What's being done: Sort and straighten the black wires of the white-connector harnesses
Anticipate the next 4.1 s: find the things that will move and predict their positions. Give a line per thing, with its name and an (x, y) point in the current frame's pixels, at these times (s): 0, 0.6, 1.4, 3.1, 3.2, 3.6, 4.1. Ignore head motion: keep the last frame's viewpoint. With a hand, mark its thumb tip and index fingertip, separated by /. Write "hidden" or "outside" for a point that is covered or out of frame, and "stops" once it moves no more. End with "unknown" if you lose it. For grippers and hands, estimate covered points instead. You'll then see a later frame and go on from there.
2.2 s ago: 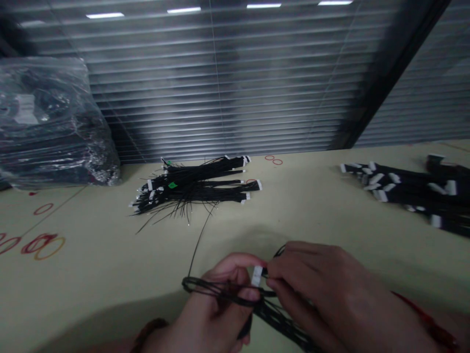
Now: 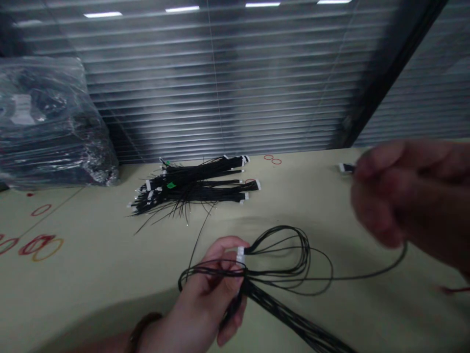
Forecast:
black wire harness with white connectors: (246, 276) (246, 281) (257, 295) (248, 275) stops
left hand: (245, 261)/(243, 254) (249, 271)/(248, 262) (264, 284)/(263, 280) (249, 262)/(245, 254) (249, 262)/(245, 254) stops
right hand: (328, 210)/(313, 219) (291, 279)/(292, 302) (280, 277)/(276, 296) (358, 156)/(341, 190) (373, 155)/(360, 186) (358, 145)/(355, 183) (353, 156)/(352, 197)

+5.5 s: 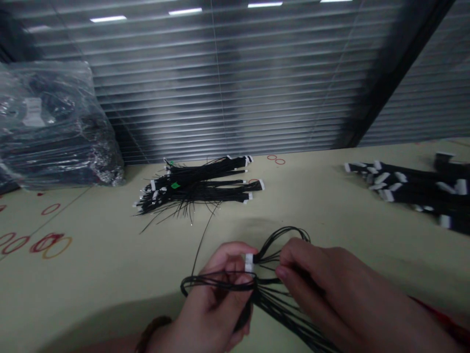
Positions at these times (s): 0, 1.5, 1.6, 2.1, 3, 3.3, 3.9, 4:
black wire harness with white connectors: (255, 281) (249, 271) (251, 276) (250, 272) (255, 291) (259, 294) (246, 271) (249, 275)
left hand: (259, 271)/(257, 262) (252, 257)/(244, 250) (255, 261)/(247, 253) (253, 260)/(247, 253) (256, 277)/(257, 269) (263, 288)/(262, 279) (252, 258)/(242, 249) (254, 263)/(244, 253)

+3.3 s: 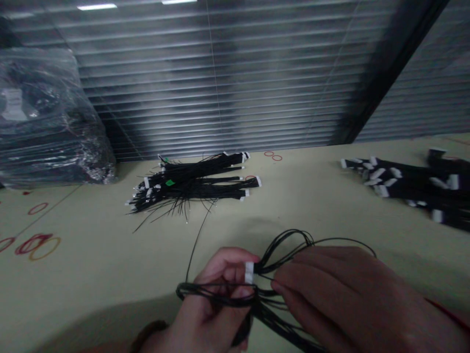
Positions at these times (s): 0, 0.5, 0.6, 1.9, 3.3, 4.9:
black wire harness with white connectors: (254, 294) (241, 270) (244, 274) (246, 277) stops
left hand: (259, 288)/(258, 278) (248, 257)/(238, 248) (250, 262)/(240, 251) (251, 265)/(243, 257) stops
right hand: (299, 285)/(280, 293) (331, 301)/(338, 332) unknown

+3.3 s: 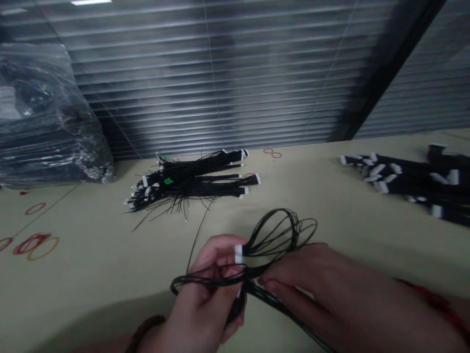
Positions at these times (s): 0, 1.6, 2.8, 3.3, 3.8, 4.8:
black wire harness with white connectors: (245, 277) (246, 275) (257, 292) (252, 277) (244, 272) (244, 273)
left hand: (251, 262)/(242, 251) (252, 264)/(244, 253) (261, 277)/(261, 271) (256, 262)/(248, 256) (248, 255)/(238, 247) (248, 260)/(239, 251)

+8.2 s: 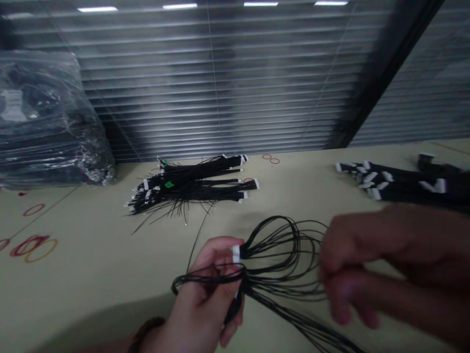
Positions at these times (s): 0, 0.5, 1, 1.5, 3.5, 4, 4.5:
black wire harness with white connectors: (243, 275) (245, 291) (253, 295) (248, 294) (243, 274) (242, 271) (240, 277)
left hand: (246, 262)/(241, 253) (246, 278)/(247, 267) (252, 281)/(254, 276) (250, 279)/(250, 270) (245, 260)/(237, 253) (243, 258)/(236, 252) (244, 265)/(238, 253)

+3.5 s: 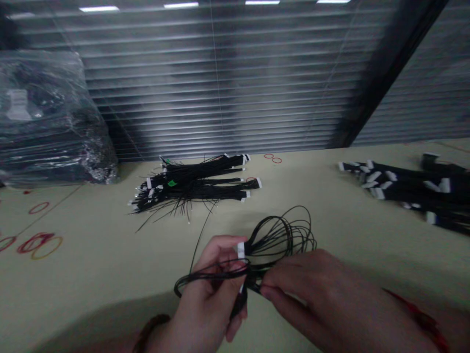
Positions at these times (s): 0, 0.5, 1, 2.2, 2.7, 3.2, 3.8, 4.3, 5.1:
black wire harness with white connectors: (248, 272) (247, 268) (245, 274) (256, 295) (257, 285) (244, 266) (248, 272) (245, 266) (253, 289)
left hand: (250, 258)/(241, 251) (248, 255)/(240, 250) (248, 262)/(243, 251) (256, 282)/(259, 270) (258, 270)/(254, 267) (247, 256)/(236, 245) (251, 263)/(243, 253) (247, 256)/(238, 249) (250, 278)/(251, 264)
right hand: (272, 286)/(269, 307) (354, 196)/(335, 226) (347, 249)/(358, 269) (308, 292)/(296, 314) (291, 269)/(282, 288) (305, 292)/(306, 315) (277, 286)/(273, 307) (436, 185)/(403, 231) (290, 284)/(279, 294)

